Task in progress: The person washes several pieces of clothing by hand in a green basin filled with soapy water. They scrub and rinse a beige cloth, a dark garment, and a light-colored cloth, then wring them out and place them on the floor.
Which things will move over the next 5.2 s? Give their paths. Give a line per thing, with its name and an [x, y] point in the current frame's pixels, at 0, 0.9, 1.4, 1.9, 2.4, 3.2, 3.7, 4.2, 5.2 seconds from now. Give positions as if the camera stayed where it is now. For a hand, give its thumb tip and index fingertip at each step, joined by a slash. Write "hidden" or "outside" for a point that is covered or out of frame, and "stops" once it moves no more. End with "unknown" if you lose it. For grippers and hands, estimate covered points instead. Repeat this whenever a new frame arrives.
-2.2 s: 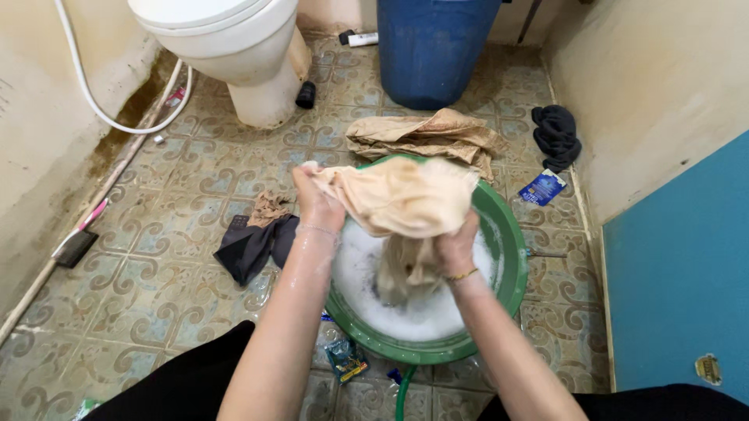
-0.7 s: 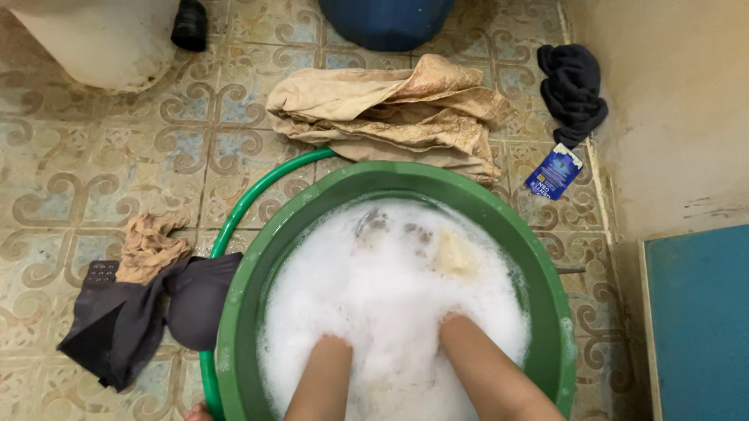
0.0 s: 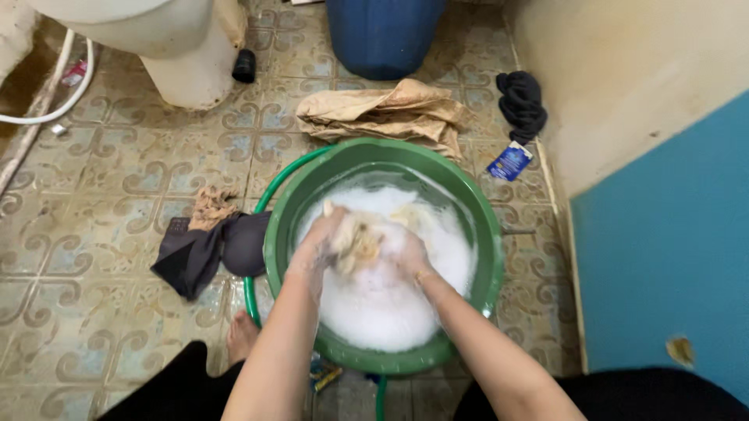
cream garment: [360, 242] [382, 217] [384, 248] [402, 221] [379, 234] [373, 194] [395, 205] [404, 212] [370, 175]
left hand: [346, 200]/[353, 202] [345, 170]/[343, 168] [366, 249]/[360, 237] [357, 247]/[351, 241] [356, 191]/[355, 193] [374, 37]/[391, 57] [310, 136]/[300, 133] [382, 196]/[438, 174] [398, 178]/[376, 144]
right hand: [386, 239]/[389, 227] [386, 207]/[396, 193] [378, 250]/[395, 227] [384, 262]/[399, 233] [387, 295]/[391, 244] [341, 263]/[354, 233] [410, 212]/[409, 184] [426, 161]/[420, 135] [385, 240]/[381, 180]

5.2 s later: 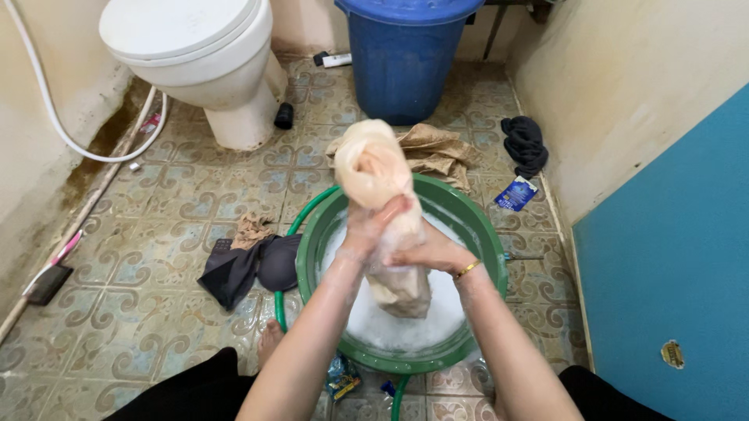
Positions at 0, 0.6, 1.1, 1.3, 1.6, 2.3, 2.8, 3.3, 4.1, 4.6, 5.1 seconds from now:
cream garment: [384, 205] [411, 167] [331, 120] [279, 126] [236, 192] [257, 255] stops
tan patterned towel: [427, 152] [427, 152] [427, 152] [427, 152] [427, 152] [427, 152] [389, 135] [402, 108] [412, 237] [412, 226] [423, 214]
green plastic basin: [401, 275] [401, 275] [401, 275] [401, 275] [401, 275] [413, 271] [412, 255] [415, 264] [402, 280] stops
left hand: [405, 205]/[388, 179] [403, 255]/[397, 208] [339, 215]/[316, 193] [289, 204]/[268, 186] [258, 240]/[233, 237] [328, 222]/[317, 202] [330, 217]/[318, 201] [339, 213]/[319, 195] [362, 258]/[341, 223] [379, 292]/[380, 238] [366, 272]/[373, 247]
right hand: [395, 255]/[392, 207] [395, 205]/[404, 179] [311, 175]/[313, 162] [265, 174]/[262, 178] [256, 218]/[261, 204] [376, 176]/[381, 177] [401, 169]/[401, 152] [417, 123]/[414, 119] [401, 278]/[412, 240] [416, 299]/[410, 258] [415, 276]/[408, 252]

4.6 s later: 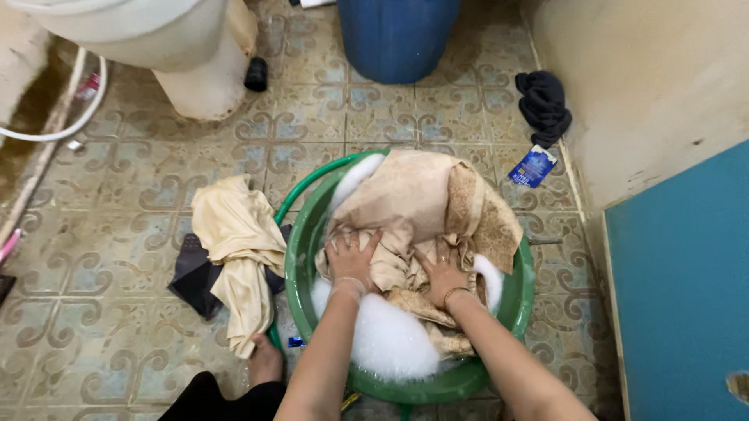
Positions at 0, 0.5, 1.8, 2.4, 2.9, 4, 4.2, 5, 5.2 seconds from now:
tan patterned towel: [424, 234] [427, 194] [425, 407] [405, 312] [410, 221] [383, 273] [385, 312] outside [390, 297]
left hand: [380, 289]/[379, 227] [363, 256]/[369, 228] [373, 275]/[377, 259] [360, 328]/[361, 256] [378, 250]/[364, 241] [369, 296]/[360, 293] [369, 291]/[359, 282] [383, 275]/[351, 239] [392, 302]/[366, 243]
right hand: [421, 295]/[414, 248] [417, 261]/[409, 233] [425, 257]/[441, 237] [420, 274]/[429, 265] [398, 256]/[411, 225] [434, 267]/[444, 257] [414, 279]/[410, 276] [425, 237]/[423, 225] [398, 272]/[405, 224]

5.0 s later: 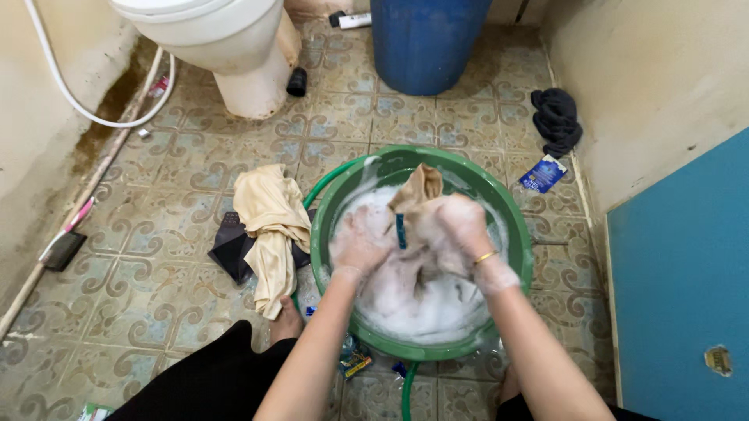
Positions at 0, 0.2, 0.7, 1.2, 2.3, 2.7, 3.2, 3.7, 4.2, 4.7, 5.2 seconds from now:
tan patterned towel: [419, 228] [407, 224] [395, 264] [413, 207] [409, 212] [409, 214] [395, 212] [267, 154] [215, 235] stops
left hand: [399, 238]/[373, 208] [405, 270]/[385, 218] [394, 250]/[387, 231] [388, 227]/[388, 214] [404, 275]/[389, 217] [399, 251]/[394, 225] [386, 206]/[387, 199] [276, 136]/[274, 112] [335, 229]/[328, 191] [293, 253]/[289, 255] [312, 250]/[311, 251]
right hand: [437, 211]/[437, 202] [412, 247]/[421, 206] [413, 225]/[419, 208] [411, 227]/[414, 206] [397, 259]/[418, 233] [405, 247]/[418, 236] [396, 241]/[404, 238] [294, 145]/[300, 135] [380, 199]/[383, 194] [500, 230]/[517, 211] [505, 212]/[523, 203]

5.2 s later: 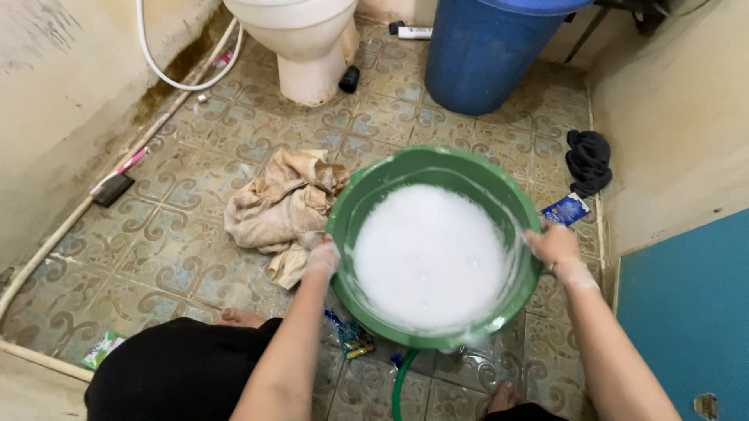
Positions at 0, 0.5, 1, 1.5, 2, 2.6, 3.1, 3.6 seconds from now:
green plastic basin: [433, 248] [383, 220] [371, 193] [374, 153] [369, 118] [428, 151] [433, 221] [454, 236]
left hand: [333, 238]/[331, 239] [309, 208]/[309, 201] [320, 241]/[312, 242] [306, 215]/[316, 212] [361, 231]/[366, 228] [381, 239]/[382, 232] [359, 246]/[344, 236] [446, 243]/[432, 219]
right hand: [525, 233]/[542, 229] [451, 155]/[453, 161] [388, 124]/[402, 118] [350, 59]/[361, 53] [319, 61]/[336, 47] [454, 94]/[465, 87] [514, 234]/[529, 233] [494, 263]/[490, 245]

